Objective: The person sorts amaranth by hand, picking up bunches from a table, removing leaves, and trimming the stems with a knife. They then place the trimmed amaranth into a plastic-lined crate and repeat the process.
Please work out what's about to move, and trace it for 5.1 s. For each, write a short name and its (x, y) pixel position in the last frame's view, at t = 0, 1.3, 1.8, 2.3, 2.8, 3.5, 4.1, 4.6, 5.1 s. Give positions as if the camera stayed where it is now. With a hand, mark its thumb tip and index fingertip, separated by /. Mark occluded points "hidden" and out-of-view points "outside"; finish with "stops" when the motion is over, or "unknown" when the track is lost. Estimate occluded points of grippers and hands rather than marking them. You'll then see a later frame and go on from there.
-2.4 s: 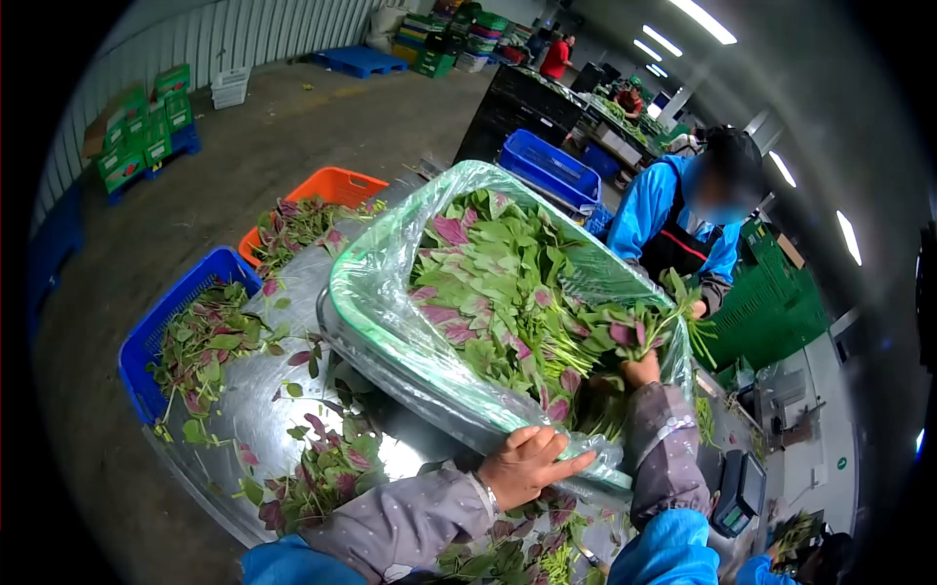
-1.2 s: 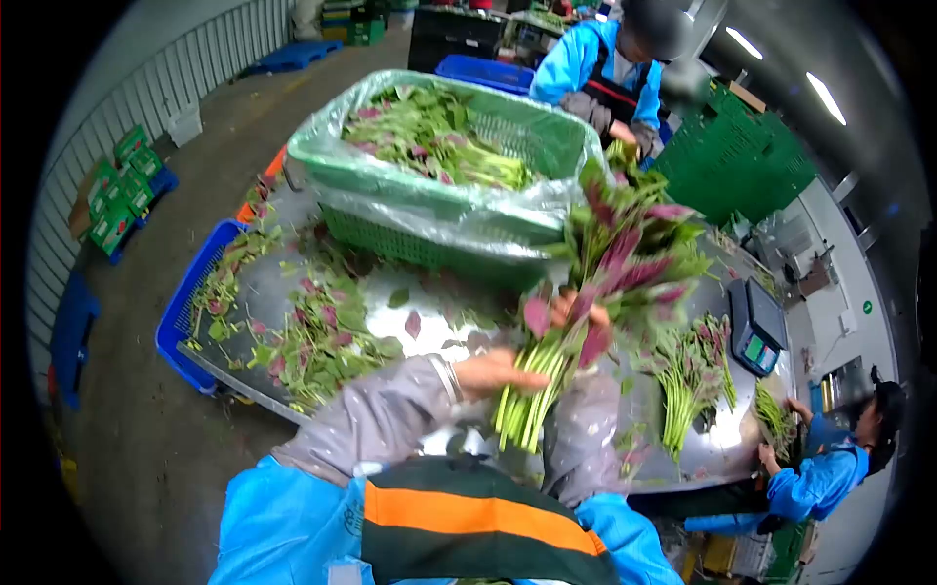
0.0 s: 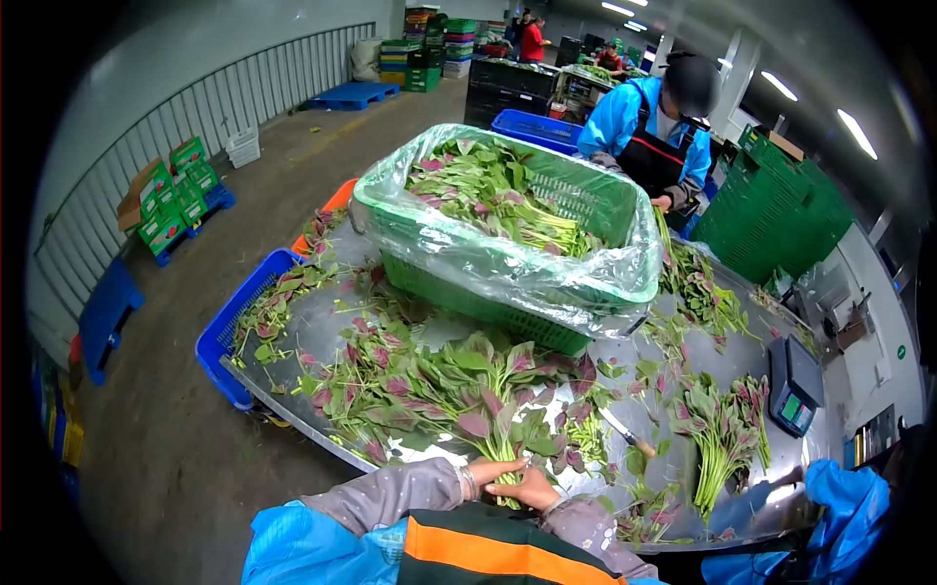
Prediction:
amaranth bunch: (490, 409) (464, 405) (480, 411) (486, 408) (523, 451) (559, 402) (584, 450) (602, 446) (634, 465)
wooden-handled knife: (627, 434) (621, 428) (590, 446) (574, 463) (588, 442) (571, 475) (558, 497) stops
left hand: (524, 458)/(518, 470) (522, 436)/(529, 427) (546, 434)/(549, 422) (544, 433)/(544, 425) (550, 446)/(556, 441) (610, 357)/(600, 341) (491, 364)/(480, 349) (529, 421)/(520, 405) (569, 428)/(568, 402)
right hand: (494, 484)/(504, 478) (635, 441)/(638, 431) (581, 469)/(592, 465) (566, 480)/(577, 475) (580, 447)/(593, 439) (520, 456)/(553, 393) (599, 466)/(597, 445) (624, 453)/(618, 437) (631, 489)/(622, 459)

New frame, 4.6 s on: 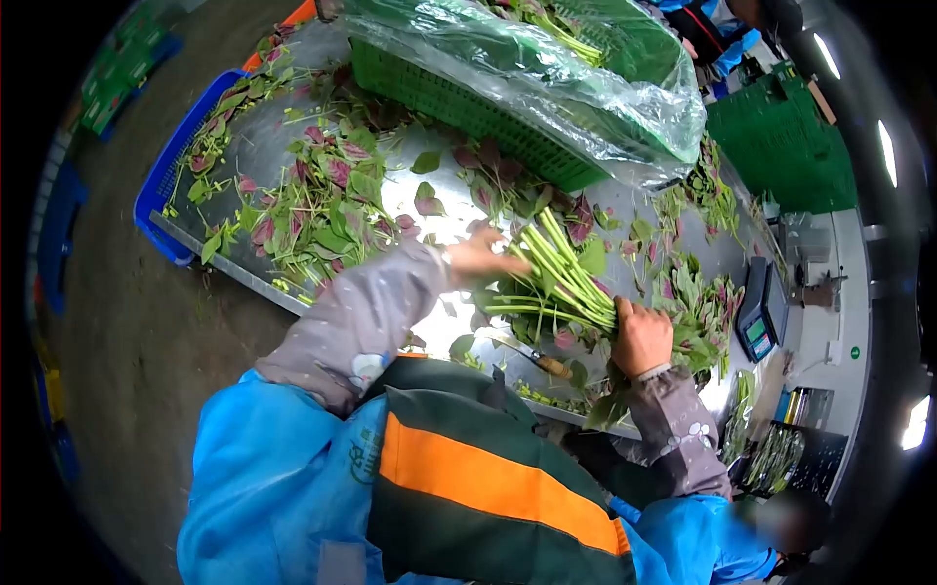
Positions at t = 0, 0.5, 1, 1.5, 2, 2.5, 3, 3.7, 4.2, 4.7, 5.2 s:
amaranth bunch: (603, 314) (641, 350) (644, 358) (624, 371) (605, 346) (592, 335) (600, 365) (606, 384) (602, 378) (614, 378) (627, 383)
left hand: (529, 269)/(512, 244) (581, 289)/(574, 253) (503, 160)/(500, 150) (535, 231)/(534, 227) (544, 291)/(543, 290) (539, 312)/(551, 277) (489, 234)/(483, 209) (571, 361)/(577, 335) (529, 221)/(526, 212) (567, 385)/(585, 370) (482, 291)/(488, 253)
right hand: (626, 330)/(623, 309) (635, 379)/(626, 338) (638, 401)/(620, 362) (616, 413)/(599, 372) (601, 410)/(592, 396) (597, 406)/(585, 380) (603, 428)/(585, 390) (600, 439)/(569, 404) (606, 437)/(576, 403) (622, 429)/(589, 403) (631, 433)/(607, 416)

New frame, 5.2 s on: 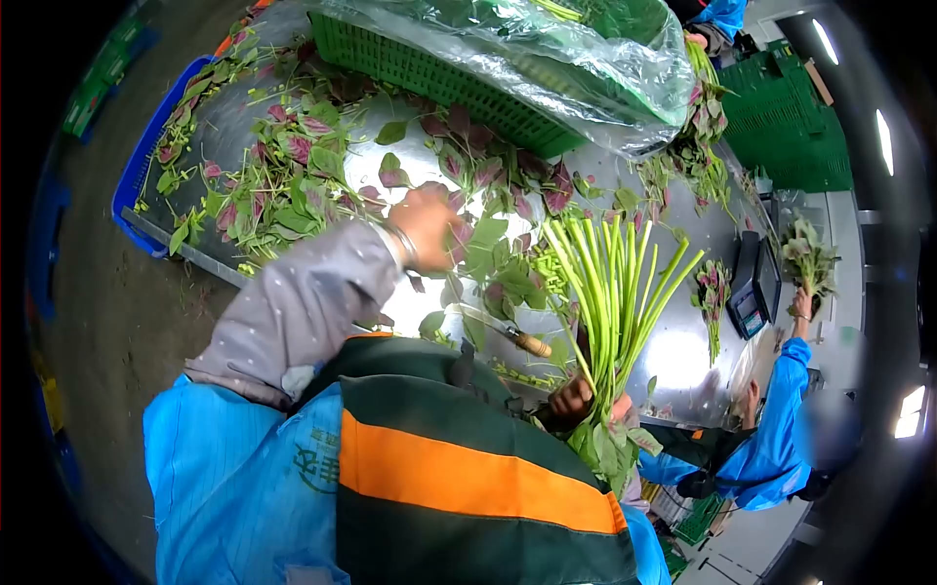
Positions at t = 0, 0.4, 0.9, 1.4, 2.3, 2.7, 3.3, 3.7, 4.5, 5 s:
amaranth bunch: (608, 366) (594, 376) (565, 371) (561, 377) (521, 246) (515, 252) (470, 193) (519, 254) (777, 328) (706, 283)
left hand: (448, 265)/(455, 225) (466, 161)/(473, 153) (556, 327)/(570, 318) (395, 153)/(412, 118) (525, 298)/(524, 311) (500, 323)/(498, 312) (498, 245)/(492, 266) (506, 333)/(503, 326) (484, 322)/(484, 319) (502, 330)/(503, 325)
right hand: (612, 420)/(585, 402) (605, 425)/(570, 401) (574, 428)/(543, 390) (582, 420)/(558, 398) (681, 253)/(679, 246) (514, 300)/(499, 304) (665, 310)/(651, 318) (513, 291)/(485, 293) (747, 358)/(740, 364) (721, 373)/(715, 377)

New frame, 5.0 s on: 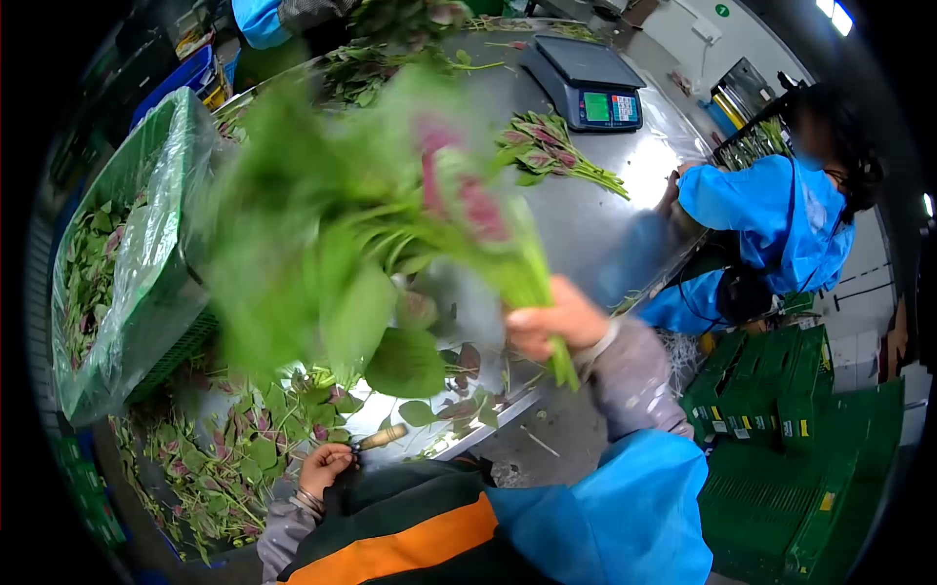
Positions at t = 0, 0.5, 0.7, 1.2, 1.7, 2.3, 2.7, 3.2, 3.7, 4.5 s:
green plastic-lined crate: (132, 256) (132, 256) (132, 256) (132, 256) (134, 284) (138, 299) (146, 307) (147, 306) (139, 291) (127, 283)
amaranth bunch: (403, 234) (541, 223) (544, 219) (454, 252) stops
amaranth bunch: hidden hidden hidden hidden hidden hidden hidden (173, 229) (182, 215) (118, 216)
left hand: (346, 458)/(347, 451) (346, 457)/(345, 450) (349, 458)/(347, 450) (111, 402)/(101, 397) (103, 371)/(89, 352) (107, 360)/(97, 338) (106, 359)/(101, 341) (105, 355)/(100, 338) (107, 364)/(95, 343) (100, 394)/(81, 366)
right hand: (514, 319)/(521, 324) (553, 276)/(558, 276) (565, 280)/(586, 264) (373, 263)/(368, 244) (97, 247)/(95, 239) (154, 213)/(149, 197) (153, 276)/(178, 263) (173, 230)/(177, 236) (186, 241)/(196, 242) (122, 213)/(120, 212)

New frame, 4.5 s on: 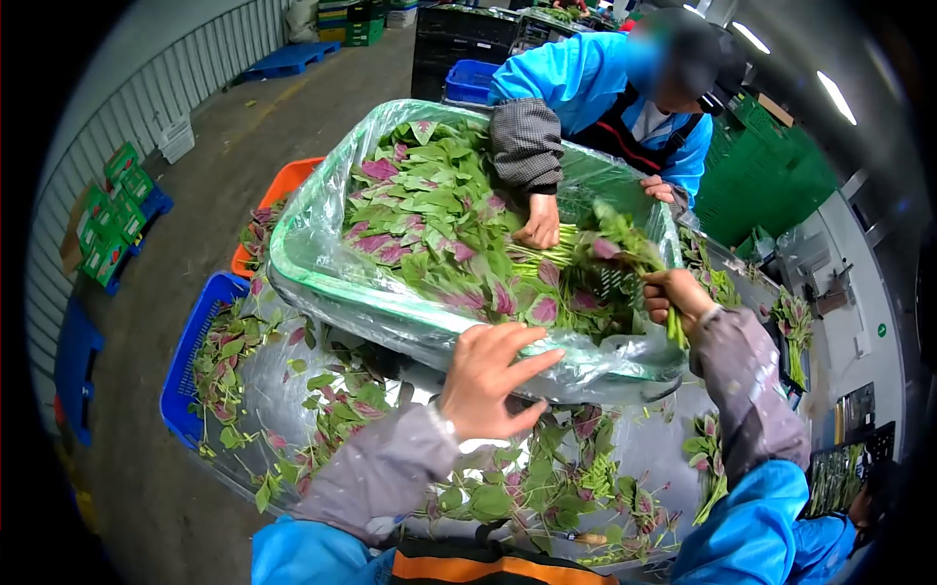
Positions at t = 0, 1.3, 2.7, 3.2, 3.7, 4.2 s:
green plastic-lined crate: (476, 249) (485, 267) stops
amaranth bunch: (641, 271) (360, 443) (366, 439) (376, 488) (469, 521) (496, 490)
large handful of amaranth: hidden (563, 290) (597, 289) (789, 392) (663, 564) (614, 510)
left hand: (536, 399)/(553, 358) (398, 471)/(404, 486) (411, 472)/(411, 482) (422, 508)/(424, 520) (520, 548)/(535, 517) (526, 521)/(536, 511)
right hand: (646, 274)/(656, 279) (565, 272)/(566, 263) (609, 235)/(606, 242) (884, 355)/(870, 342) (722, 540)/(706, 528) (596, 553)/(591, 546)

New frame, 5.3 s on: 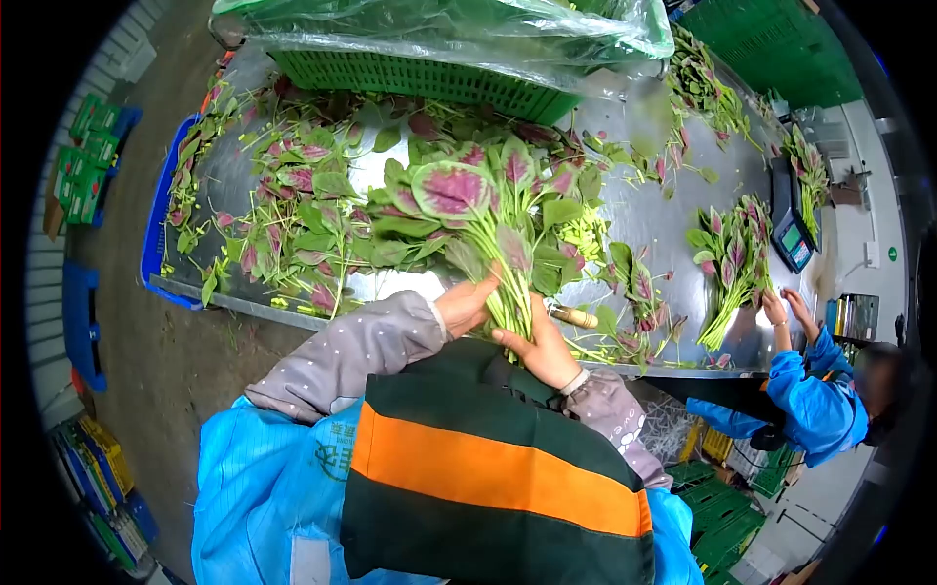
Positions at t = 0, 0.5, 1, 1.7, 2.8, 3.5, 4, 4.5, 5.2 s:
wooden-handled knife: (564, 313) (560, 316) (557, 320) (611, 276) hidden hidden (593, 274) hidden hidden
amaranth bunch: (490, 241) (496, 261) (506, 284) (496, 299) (578, 199) (592, 318) (577, 343) (610, 335) (600, 334)
left hand: (497, 269)/(523, 280) (528, 324)/(591, 293) (554, 278)/(554, 265) (554, 300)/(556, 290) (640, 141)/(621, 112) (497, 196)/(497, 193) (567, 300)/(579, 293) (572, 311)/(558, 279) (487, 178)/(481, 172)
right hand: (499, 335)/(515, 290) (540, 348)/(535, 323) (577, 325)/(581, 317) (600, 294)/(611, 286) (544, 278)/(626, 178) (616, 367)/(580, 333) (577, 370)/(547, 342) (618, 362)/(568, 333) (616, 360)/(563, 336)

